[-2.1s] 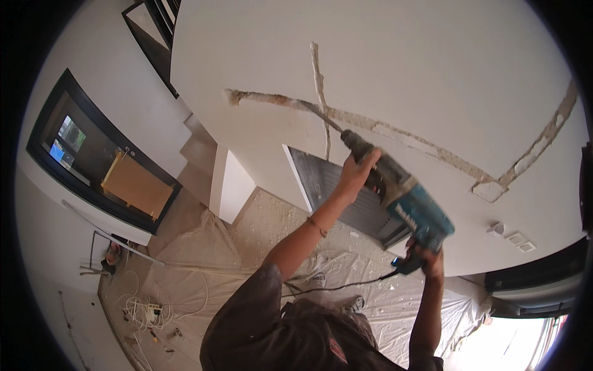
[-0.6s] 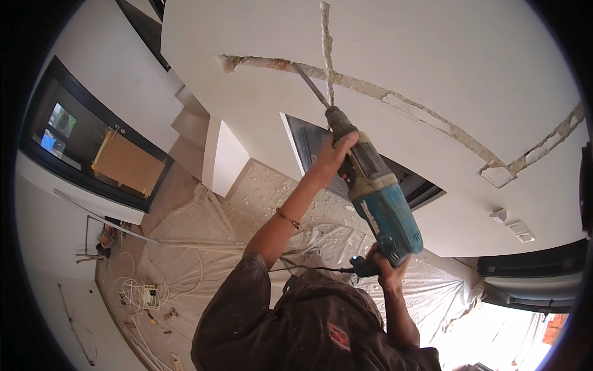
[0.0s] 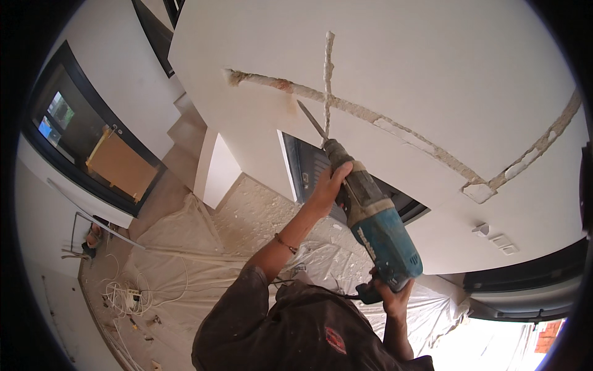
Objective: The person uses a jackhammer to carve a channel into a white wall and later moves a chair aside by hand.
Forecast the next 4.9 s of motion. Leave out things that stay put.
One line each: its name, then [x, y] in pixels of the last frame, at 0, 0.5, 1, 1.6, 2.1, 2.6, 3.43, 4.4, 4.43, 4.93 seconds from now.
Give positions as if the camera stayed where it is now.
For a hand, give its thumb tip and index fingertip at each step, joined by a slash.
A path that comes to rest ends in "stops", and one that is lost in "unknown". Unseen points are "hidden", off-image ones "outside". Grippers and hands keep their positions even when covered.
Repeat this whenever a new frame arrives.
teal Makita jackhammer with chisel bit: [369, 210] [360, 219] [393, 203] [393, 199] [387, 237] [402, 220] [388, 232] [390, 223] [392, 226] [404, 208]
left hand: [350, 164]/[356, 171] [350, 174]/[356, 177] [381, 161]/[374, 161] [372, 157]/[367, 159] [377, 191]/[379, 190] [389, 174]/[387, 178] [384, 187]/[380, 187] [376, 176]/[373, 179] [377, 181]/[374, 184] [379, 159]/[388, 169]
right hand: [377, 280]/[383, 263] [353, 289]/[358, 283] [398, 265]/[402, 249] [402, 256]/[403, 239] [381, 299]/[387, 286] [402, 282]/[405, 269] [380, 293]/[386, 279] [396, 284]/[398, 266] [396, 287]/[399, 270] [411, 281]/[419, 263]

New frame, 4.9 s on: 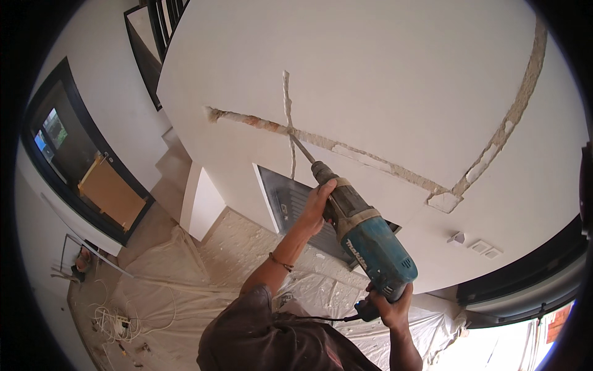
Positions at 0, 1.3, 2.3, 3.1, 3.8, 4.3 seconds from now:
teal Makita jackhammer with chisel bit: [359, 224] [331, 238] [340, 219] [295, 229] [302, 246] [292, 234]
left hand: [332, 181]/[344, 191] [310, 195]/[313, 194] [324, 181]/[327, 182] [280, 188]/[292, 190] [294, 215]/[297, 206] [287, 202]/[289, 197]
right hand: [374, 293]/[382, 275] [342, 298]/[345, 284] [351, 279]/[355, 263] [292, 284]/[295, 278] [298, 299]/[301, 291] [286, 283]/[286, 280]

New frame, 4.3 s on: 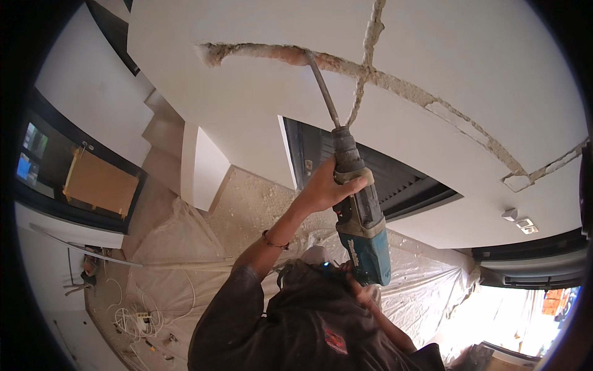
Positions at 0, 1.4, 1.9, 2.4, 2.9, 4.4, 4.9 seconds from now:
teal Makita jackhammer with chisel bit: [359, 215] [398, 260] [404, 278] [405, 261] [420, 284] [417, 277] [434, 251]
left hand: [367, 180]/[357, 166] [364, 208]/[376, 199] [415, 231]/[417, 221] [414, 201]/[414, 199] [424, 233]/[421, 219] [432, 225]/[423, 215] [431, 189]/[429, 191]
right hand: [347, 272]/[347, 268] [407, 337]/[431, 297] [375, 334]/[388, 317] [373, 328]/[380, 313] [394, 342]/[403, 328] [388, 337]/[392, 327] [407, 325]/[414, 309]

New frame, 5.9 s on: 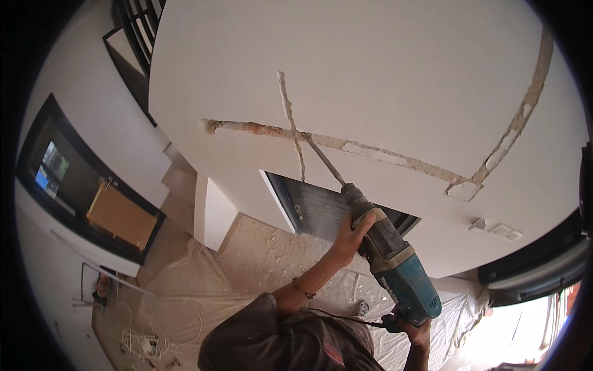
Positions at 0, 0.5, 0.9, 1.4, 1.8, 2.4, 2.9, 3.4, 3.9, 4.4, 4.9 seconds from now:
teal Makita jackhammer with chisel bit: [391, 259] [402, 224] [392, 224] [392, 230] [398, 207] [357, 235] [374, 232] [285, 223] [299, 260] [350, 251] [346, 236]
left hand: [370, 215]/[374, 212] [374, 188]/[373, 186] [361, 188]/[362, 186] [365, 190]/[365, 190] [362, 173]/[362, 177] [320, 204]/[320, 201] [349, 197]/[343, 193] [255, 195]/[267, 193] [276, 232]/[286, 231] [321, 208]/[327, 198] [308, 190]/[327, 191]
right hand: [396, 321]/[402, 305] [421, 282]/[420, 267] [416, 277]/[415, 257] [411, 289]/[409, 281] [424, 261]/[422, 245] [384, 291]/[383, 267] [390, 287]/[390, 275] [310, 276]/[315, 244] [312, 312]/[326, 286] [356, 317]/[365, 303] [360, 313]/[371, 286]

